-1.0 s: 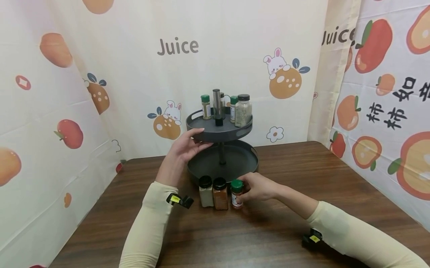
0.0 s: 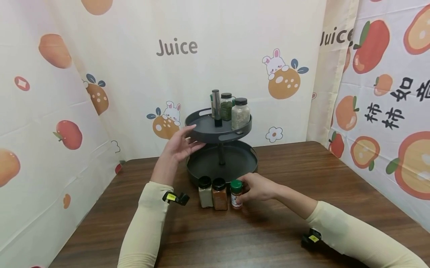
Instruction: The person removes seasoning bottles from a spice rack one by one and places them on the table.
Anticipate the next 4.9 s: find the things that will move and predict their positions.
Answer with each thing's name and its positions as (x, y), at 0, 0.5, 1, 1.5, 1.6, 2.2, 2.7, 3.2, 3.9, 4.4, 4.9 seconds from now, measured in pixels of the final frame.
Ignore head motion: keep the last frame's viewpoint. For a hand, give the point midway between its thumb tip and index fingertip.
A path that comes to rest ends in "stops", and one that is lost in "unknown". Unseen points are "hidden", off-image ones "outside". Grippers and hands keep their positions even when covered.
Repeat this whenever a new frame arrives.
right hand: (236, 199) (236, 199) (235, 199) (235, 199) (235, 199) (235, 199) (235, 199) (235, 199) (235, 199) (234, 197) (233, 168)

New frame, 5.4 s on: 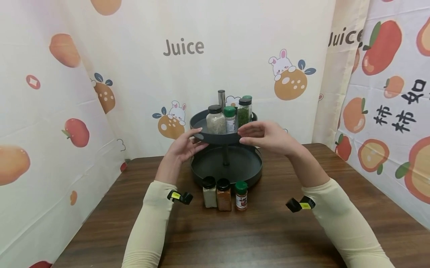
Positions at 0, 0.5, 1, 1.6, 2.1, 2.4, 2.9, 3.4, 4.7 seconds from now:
green-capped pale spice bottle: (230, 120) (230, 120) (230, 120) (229, 120) (232, 120) (233, 121) (233, 122) (233, 117) (249, 154)
right hand: (241, 137) (240, 121) (233, 113) (229, 112) (230, 114) (229, 117) (228, 120) (229, 112) (244, 151)

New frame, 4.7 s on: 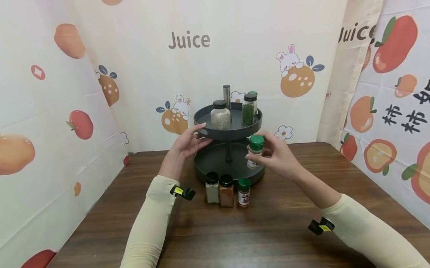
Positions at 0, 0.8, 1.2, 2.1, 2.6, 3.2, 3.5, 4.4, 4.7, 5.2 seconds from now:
green-capped pale spice bottle: (255, 152) (264, 174) (264, 181) (264, 190) (263, 190) (260, 192) stops
right hand: (250, 149) (259, 172) (259, 180) (259, 190) (260, 183) (262, 174) (260, 165) (250, 132) (245, 125) (234, 112)

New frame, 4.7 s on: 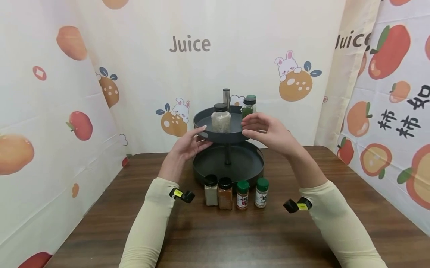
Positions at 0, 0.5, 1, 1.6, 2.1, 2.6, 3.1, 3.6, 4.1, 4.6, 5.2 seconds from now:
large black-capped jar of pale seasoning: (221, 119) (221, 119) (221, 119) (221, 119) (221, 119) (221, 118) (224, 113) (225, 110) (223, 120) (223, 137) (222, 160)
right hand: (244, 127) (234, 114) (227, 111) (218, 111) (218, 114) (216, 114) (220, 106) (223, 103) (221, 112) (221, 128) (218, 153)

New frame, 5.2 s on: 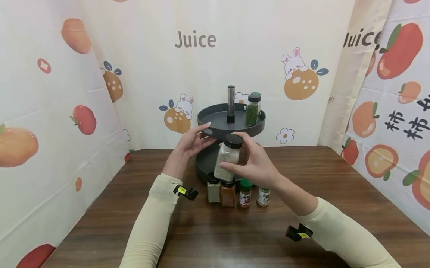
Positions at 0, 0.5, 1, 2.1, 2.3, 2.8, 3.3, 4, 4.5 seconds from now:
large black-capped jar of pale seasoning: (228, 158) (228, 178) (228, 194) (223, 205) (222, 206) (222, 208) stops
right hand: (224, 151) (224, 172) (222, 191) (217, 204) (215, 205) (216, 206) (224, 190) (241, 163) (250, 153)

